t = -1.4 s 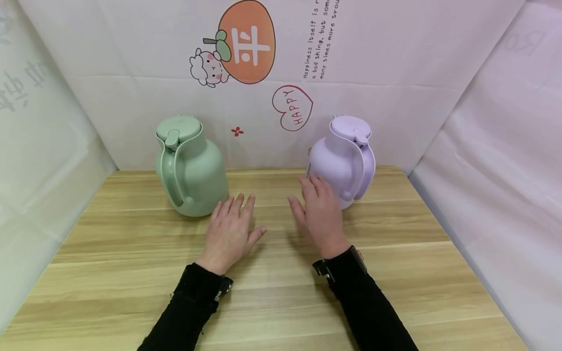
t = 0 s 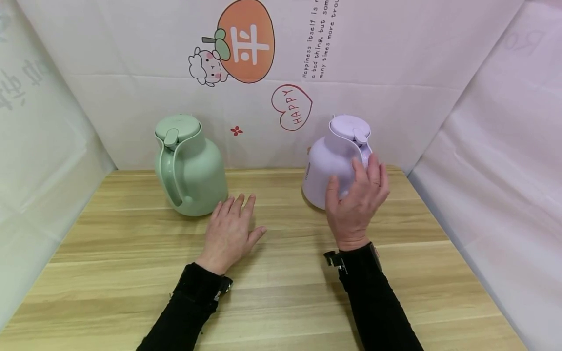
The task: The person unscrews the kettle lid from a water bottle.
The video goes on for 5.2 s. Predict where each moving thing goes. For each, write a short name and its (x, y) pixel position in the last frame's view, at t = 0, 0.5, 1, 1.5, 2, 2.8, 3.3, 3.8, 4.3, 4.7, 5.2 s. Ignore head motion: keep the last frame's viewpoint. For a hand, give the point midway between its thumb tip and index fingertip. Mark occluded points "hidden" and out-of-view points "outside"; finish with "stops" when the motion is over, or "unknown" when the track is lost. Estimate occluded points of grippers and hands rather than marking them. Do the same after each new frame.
purple kettle: (336, 169) (336, 169) (336, 169) (336, 169) (336, 169) (336, 170) (334, 171) (326, 173) (322, 174) stops
purple kettle lid: (351, 127) (351, 127) (351, 127) (351, 127) (351, 126) (350, 128) (347, 129) (338, 130) (334, 132) (330, 132) (328, 133)
right hand: (352, 170) (368, 166) (375, 165) (376, 165) (370, 167) (360, 171) (355, 173) (347, 174) (344, 175) (341, 176) (339, 176)

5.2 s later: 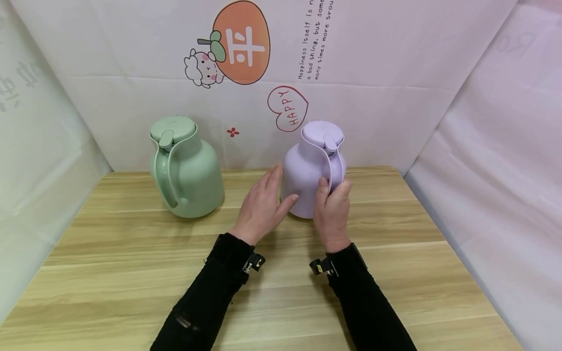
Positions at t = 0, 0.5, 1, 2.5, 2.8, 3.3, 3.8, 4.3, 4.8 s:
purple kettle: (313, 176) (312, 177) (310, 178) (300, 181) (299, 183) (295, 185) (291, 187) (286, 190) (284, 191)
purple kettle lid: (323, 134) (321, 134) (318, 134) (305, 139) (303, 139) (298, 141) (293, 144) (288, 146) (286, 147)
left hand: (294, 179) (300, 172) (301, 169) (291, 172) (289, 174) (285, 176) (279, 179) (275, 181) (273, 183)
right hand: (335, 177) (334, 176) (329, 178) (317, 184) (315, 186) (308, 189) (300, 191) (293, 195) (291, 196)

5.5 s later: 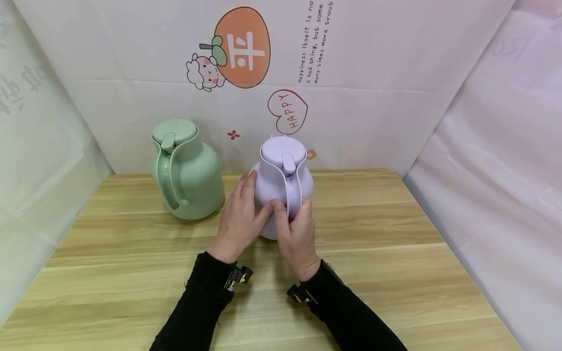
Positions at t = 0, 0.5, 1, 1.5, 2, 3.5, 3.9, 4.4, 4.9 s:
left hand: (270, 186) (270, 186) (270, 181) (278, 154) (301, 143) (303, 158) stops

